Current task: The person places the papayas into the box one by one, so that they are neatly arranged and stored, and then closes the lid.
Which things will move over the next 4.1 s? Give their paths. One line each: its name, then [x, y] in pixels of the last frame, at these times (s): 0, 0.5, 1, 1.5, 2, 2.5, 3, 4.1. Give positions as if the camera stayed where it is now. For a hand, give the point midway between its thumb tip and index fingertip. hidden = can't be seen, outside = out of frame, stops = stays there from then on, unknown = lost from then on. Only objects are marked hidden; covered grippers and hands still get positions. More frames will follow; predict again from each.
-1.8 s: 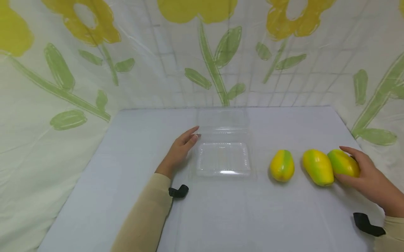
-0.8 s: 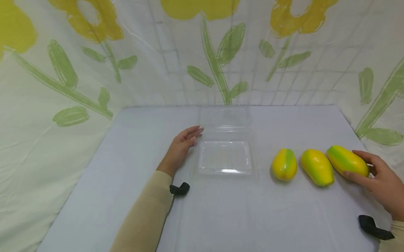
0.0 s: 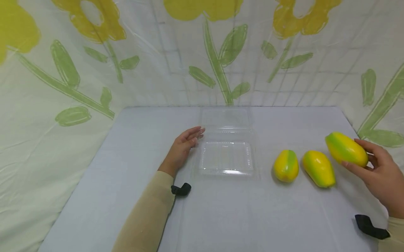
yellow-green papaya: [347, 150] [330, 141] [308, 136] [289, 133] [270, 132] [246, 136] [230, 139] [215, 145]
right hand: [348, 149] [331, 142] [310, 139] [291, 136] [271, 134] [249, 138] [232, 140] [215, 144]

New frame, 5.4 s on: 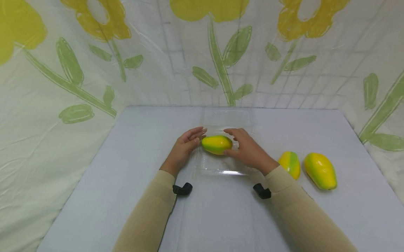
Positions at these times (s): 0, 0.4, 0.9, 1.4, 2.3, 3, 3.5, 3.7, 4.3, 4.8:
right hand: [221, 142] [226, 138] [236, 135] [254, 130] [297, 129] [315, 144] [321, 153] [321, 158] [319, 165] [322, 164]

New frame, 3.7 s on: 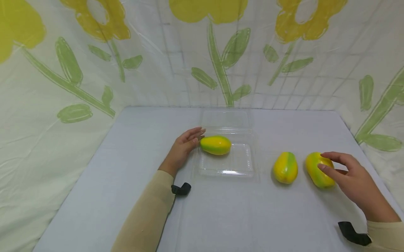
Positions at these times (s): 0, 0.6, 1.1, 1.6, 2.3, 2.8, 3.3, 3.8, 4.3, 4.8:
yellow-green papaya: [320, 170] [322, 166] [324, 166] [326, 164] [326, 158] [327, 150] [320, 142] [307, 136] [286, 134] [269, 136]
right hand: [318, 158] [316, 165] [319, 164] [324, 162] [329, 157] [330, 151] [322, 142] [311, 137] [292, 137] [275, 139]

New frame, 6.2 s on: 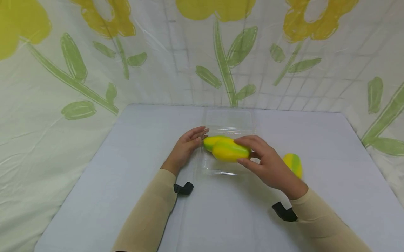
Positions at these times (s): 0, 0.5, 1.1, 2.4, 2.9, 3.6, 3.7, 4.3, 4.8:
yellow-green papaya: [231, 150] [221, 155] [217, 159] stops
right hand: [234, 151] [222, 155] [218, 158] [221, 160] [224, 156] [243, 142] [248, 139] [268, 129] [278, 133]

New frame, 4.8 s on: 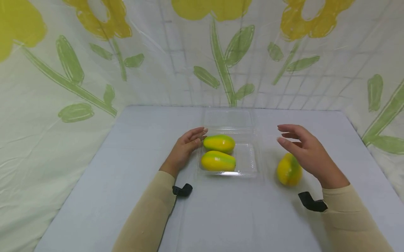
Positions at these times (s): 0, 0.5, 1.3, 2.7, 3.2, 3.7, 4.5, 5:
yellow-green papaya: [289, 170] [289, 170] [288, 170] [284, 153] [271, 150] [257, 154] [245, 156] [244, 156]
right hand: [277, 133] [285, 144] [280, 161] [279, 145] [265, 143] [251, 147] [237, 150] [235, 152]

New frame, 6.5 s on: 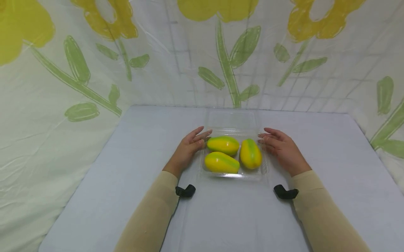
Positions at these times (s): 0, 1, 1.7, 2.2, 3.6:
right hand: [261, 132] [262, 134] [263, 136] [264, 138] [267, 178]

